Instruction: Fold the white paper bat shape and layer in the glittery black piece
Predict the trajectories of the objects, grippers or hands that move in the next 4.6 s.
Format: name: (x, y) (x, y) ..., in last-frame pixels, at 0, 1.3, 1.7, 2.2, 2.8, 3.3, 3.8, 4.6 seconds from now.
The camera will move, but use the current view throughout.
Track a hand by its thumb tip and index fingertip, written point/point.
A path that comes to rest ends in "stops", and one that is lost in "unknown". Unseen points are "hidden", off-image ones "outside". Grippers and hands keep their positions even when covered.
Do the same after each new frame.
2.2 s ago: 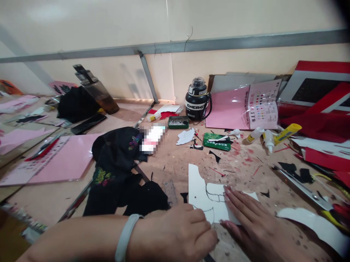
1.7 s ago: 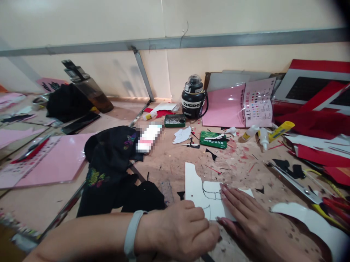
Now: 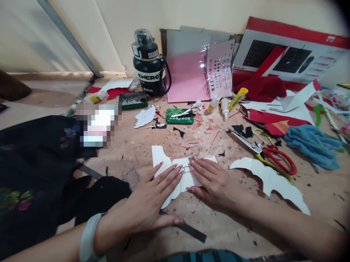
left hand: (180, 224)/(187, 177) (187, 223)/(187, 174) (188, 225)/(187, 174) (189, 223)/(187, 173) (188, 224)/(188, 173) (186, 208)/(185, 175) (185, 203)/(185, 175) (184, 203)/(185, 176)
right hand: (190, 188)/(189, 169) (190, 187)/(189, 169) (190, 188)/(187, 169) (190, 188)/(188, 170) (189, 187)/(188, 169) (191, 182)/(187, 171) stops

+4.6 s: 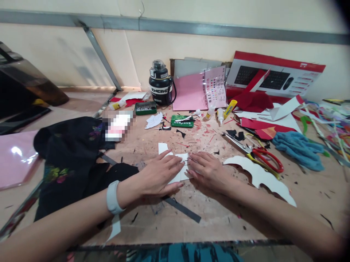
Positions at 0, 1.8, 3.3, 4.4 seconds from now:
right hand: (190, 170)/(187, 163) (175, 191)/(180, 192) (180, 186)/(179, 183) (185, 187)/(181, 165)

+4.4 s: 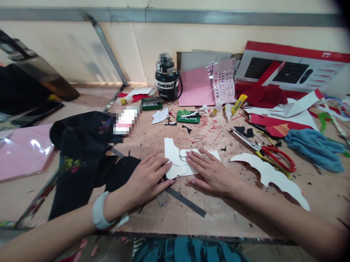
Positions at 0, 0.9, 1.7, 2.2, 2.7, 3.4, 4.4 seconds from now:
small white paper wing cutout with black backing: (176, 172) (176, 169) (175, 170) (175, 170) (177, 168) (168, 145) (184, 166)
left hand: (172, 180)/(173, 166) (173, 196)/(178, 169) (171, 176)/(170, 168) (170, 177)/(172, 168) (167, 174)/(173, 170) (163, 146)/(166, 147) (165, 174)/(179, 166)

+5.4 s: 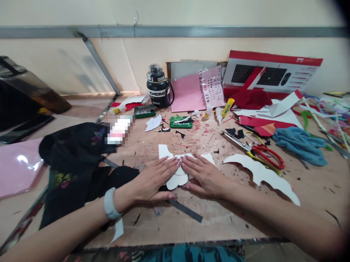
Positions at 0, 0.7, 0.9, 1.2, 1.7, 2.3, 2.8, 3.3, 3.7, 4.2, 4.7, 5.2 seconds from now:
small white paper wing cutout with black backing: (177, 179) (178, 178) (177, 180) (176, 181) (176, 181) (176, 181) (176, 180) (176, 179) (192, 173) (199, 167) (202, 166) (202, 162)
left hand: (175, 200)/(184, 166) (176, 188)/(184, 171) (177, 176)/(182, 171) (180, 169)/(183, 167) (177, 169)/(185, 166) stops
right hand: (185, 187)/(179, 166) (185, 187)/(180, 162) (184, 188)/(181, 161) (184, 189)/(181, 160) (185, 190)/(182, 160) (187, 187)/(182, 162) (181, 188)/(183, 179) (181, 185)/(184, 179) (197, 181)/(199, 176) (204, 173)/(205, 168) (204, 172)/(201, 166) (202, 172)/(197, 169)

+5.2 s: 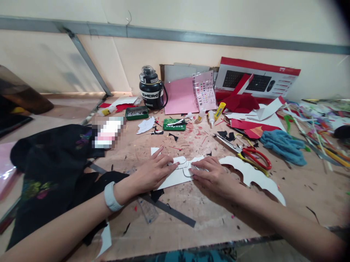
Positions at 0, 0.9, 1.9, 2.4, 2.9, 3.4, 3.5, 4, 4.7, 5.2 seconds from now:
left hand: (170, 172)/(180, 167) (174, 181)/(179, 168) (175, 186)/(180, 167) (173, 194)/(184, 168) (175, 194)/(185, 168) (175, 194)/(185, 169) (175, 195)/(185, 169) (174, 195)/(184, 169) stops
right hand: (196, 176)/(190, 172) (194, 177)/(189, 174) (188, 185)/(183, 169) (188, 185)/(183, 168) (190, 195)/(186, 176) (189, 193)/(186, 175) (190, 193)/(186, 174) (190, 193)/(187, 174) (189, 191)/(187, 174) (188, 189)/(186, 174)

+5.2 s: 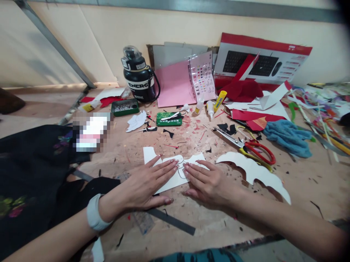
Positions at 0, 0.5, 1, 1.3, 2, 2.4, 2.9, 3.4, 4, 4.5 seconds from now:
left hand: (171, 203)/(182, 170) (171, 204)/(181, 170) (171, 204)/(182, 170) (171, 205)/(182, 170) (171, 204)/(182, 170) (171, 205)/(182, 169) (171, 205)/(182, 168) (169, 210)/(177, 175) (166, 210)/(175, 173) (166, 215)/(173, 173)
right hand: (186, 192)/(184, 175) (185, 191)/(182, 173) (186, 179)/(178, 170) (184, 177)/(177, 168) (182, 180)/(177, 168) stops

